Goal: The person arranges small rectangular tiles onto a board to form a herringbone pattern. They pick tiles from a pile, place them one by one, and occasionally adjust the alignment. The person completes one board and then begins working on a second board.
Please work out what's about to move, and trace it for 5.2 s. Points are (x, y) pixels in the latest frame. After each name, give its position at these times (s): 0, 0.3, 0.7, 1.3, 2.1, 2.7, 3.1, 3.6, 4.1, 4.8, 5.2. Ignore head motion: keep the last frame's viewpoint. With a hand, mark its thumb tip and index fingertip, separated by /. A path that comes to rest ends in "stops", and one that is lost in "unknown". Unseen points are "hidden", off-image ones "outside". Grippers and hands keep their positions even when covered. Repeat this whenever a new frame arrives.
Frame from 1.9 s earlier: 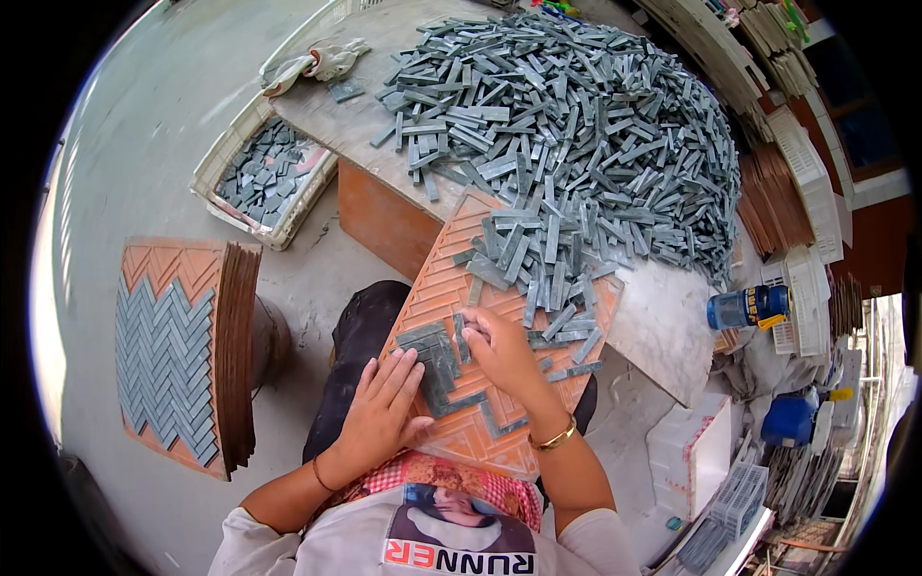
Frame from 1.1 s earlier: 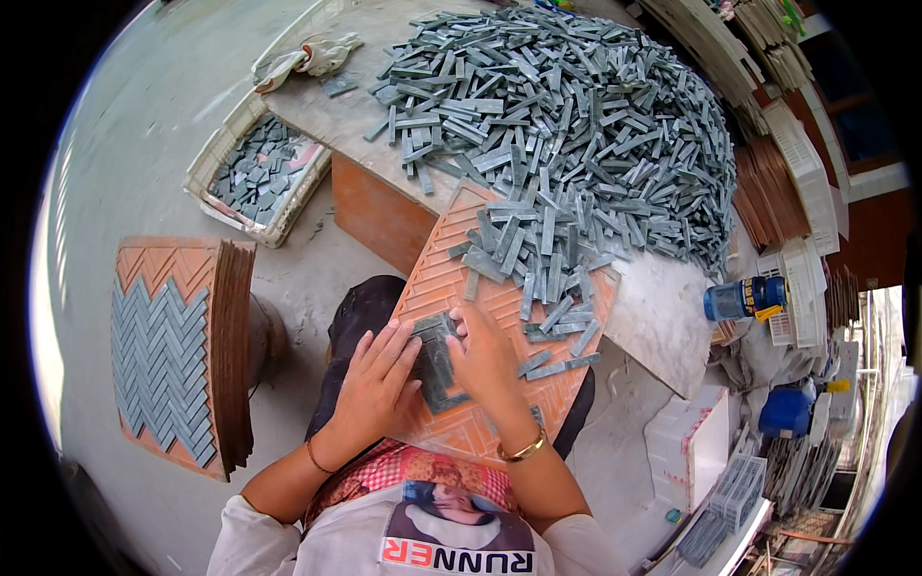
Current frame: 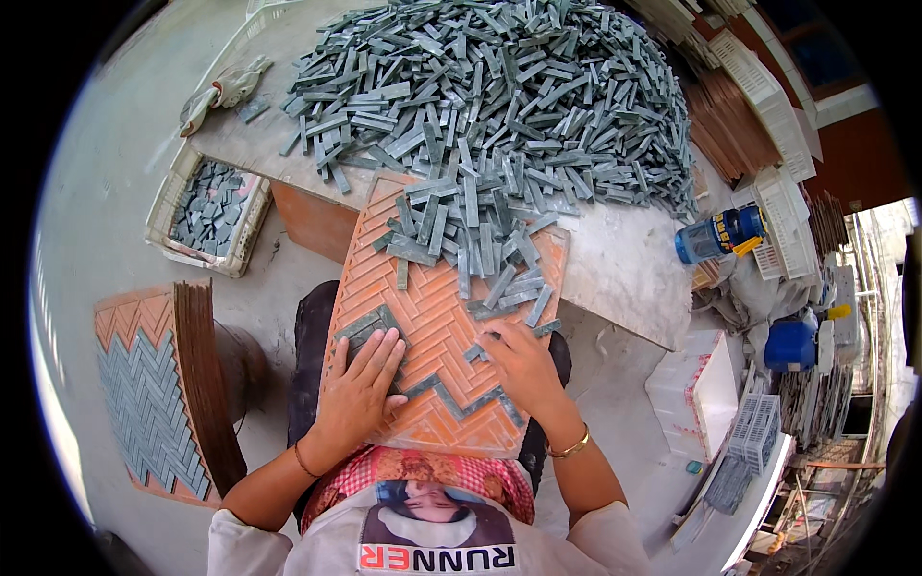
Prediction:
gray rectangular tile: (477, 350) (447, 348) (427, 369) (415, 381) (426, 372) stops
gray rectangular tile: (507, 346) (507, 346) (507, 346) (507, 346) (488, 352) (421, 365) (420, 364) (426, 359) stops
dark gray rectangular tile: (494, 312) (494, 312) (494, 312) (494, 312) (494, 312) (494, 312) (494, 312) (494, 312) (494, 312) (461, 329) (441, 339)
left hand: (403, 398)/(398, 343) (391, 417)/(385, 365) (393, 422)/(388, 368) (394, 425)/(395, 384) (408, 422)/(416, 379) (397, 426)/(406, 391) (397, 426)/(405, 391) (408, 422)/(414, 380) stops
right hand: (493, 357)/(485, 340) (455, 360)/(453, 342) (453, 375)/(450, 361) (447, 377)/(442, 368) (503, 354)/(497, 340) (443, 361)/(430, 353) (444, 361)/(434, 354) (466, 346)/(454, 324) (458, 348)/(450, 334) (457, 325)/(457, 305) (463, 341)/(458, 326)

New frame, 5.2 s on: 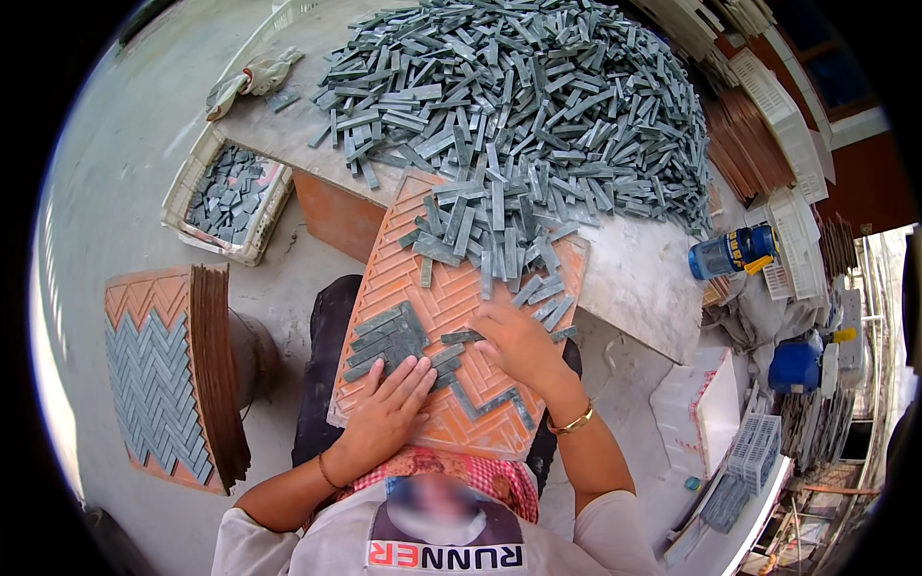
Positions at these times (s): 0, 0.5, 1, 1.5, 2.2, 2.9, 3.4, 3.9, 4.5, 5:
dark gray rectangular tile: (462, 337) (451, 345) (453, 352) (444, 346) stops
gray rectangular tile: hidden hidden hidden hidden (509, 338) (482, 359) (456, 338) (449, 330) stops
gray-green rectangular tile: (562, 334) (562, 334) (562, 334) (562, 334) (562, 334) (562, 334) (562, 334) (562, 334) (556, 334) (443, 315)
right hand: (481, 341)/(478, 326) (474, 352)/(471, 336) (476, 358)/(471, 342) (467, 341)/(462, 331) (526, 350)/(529, 333) (485, 375)/(493, 360) (476, 342)/(473, 326) (470, 324)/(468, 309) (559, 347)/(560, 330) (446, 328)/(449, 304)

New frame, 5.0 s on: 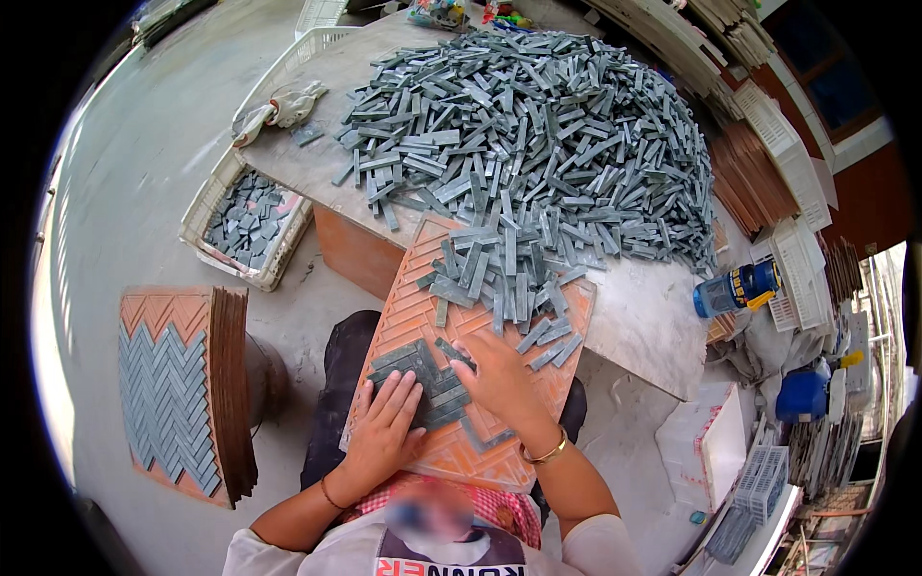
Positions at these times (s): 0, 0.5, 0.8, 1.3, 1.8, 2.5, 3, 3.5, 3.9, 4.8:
gray-green rectangular tile: (454, 353) (429, 343) (438, 356) stops
greenish rectangular tile: (441, 312) (441, 312) (441, 312) (459, 327) (481, 340) (453, 327) (438, 328) stops
gray rectangular tile: hidden hidden hidden hidden hidden hidden hidden hidden (535, 332) (479, 424)
left hand: (419, 433)/(420, 387) (417, 417)/(419, 371) (432, 381)/(427, 333) (444, 372)/(433, 336) (436, 368)/(432, 343) (437, 370)/(432, 327) (431, 392)/(432, 347) (449, 393)/(439, 338) (460, 415)/(444, 355) (444, 443)/(442, 392)
right hand: (456, 365)/(460, 343) (437, 354)/(440, 338) (456, 335)/(463, 329) (462, 336)/(473, 325) (502, 358)/(509, 345) (458, 344)/(465, 325) (445, 343)/(451, 328) (507, 352)/(511, 333) (515, 366)/(522, 348) (490, 436)/(492, 428)

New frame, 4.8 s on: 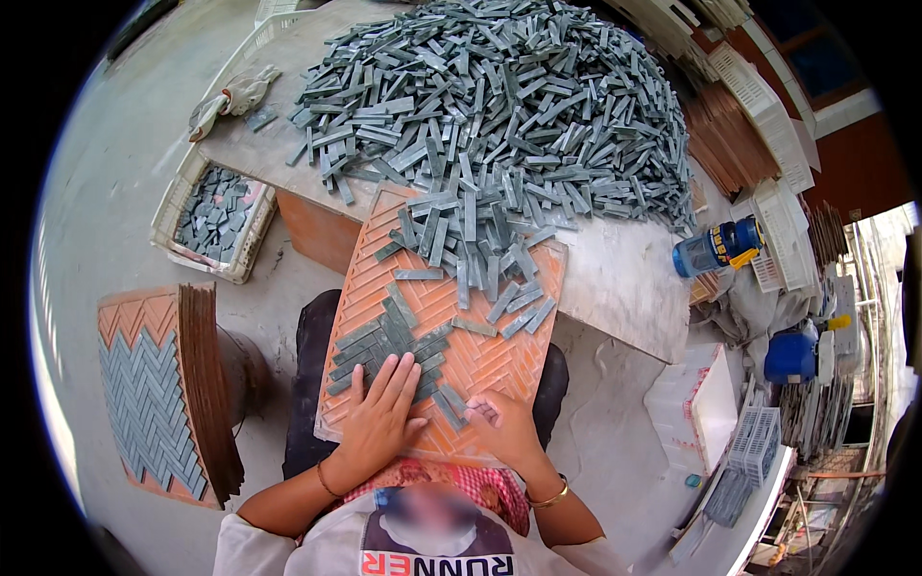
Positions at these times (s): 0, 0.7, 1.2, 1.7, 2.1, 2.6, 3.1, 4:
light gray rectangular tile: (519, 323) (518, 325) (463, 371) (465, 389) (457, 387) hidden hidden hidden
blue-gray rectangular tile: hidden hidden (518, 324) (518, 324) (518, 324) (523, 316) (502, 393) (489, 393)
left hand: (421, 422)/(414, 369) (436, 437)/(454, 393) (424, 440)/(436, 399) (416, 437)/(425, 404) (427, 426)/(447, 397) (434, 430)/(449, 384) (447, 409)/(463, 389) (438, 429)/(457, 393)
right hand: (468, 411)/(470, 403) (498, 320)/(509, 322) (477, 379)/(481, 374) (468, 399)/(471, 392) (468, 380)/(474, 373) (499, 326)/(510, 339) (513, 388)/(511, 375) (505, 370)/(504, 369)

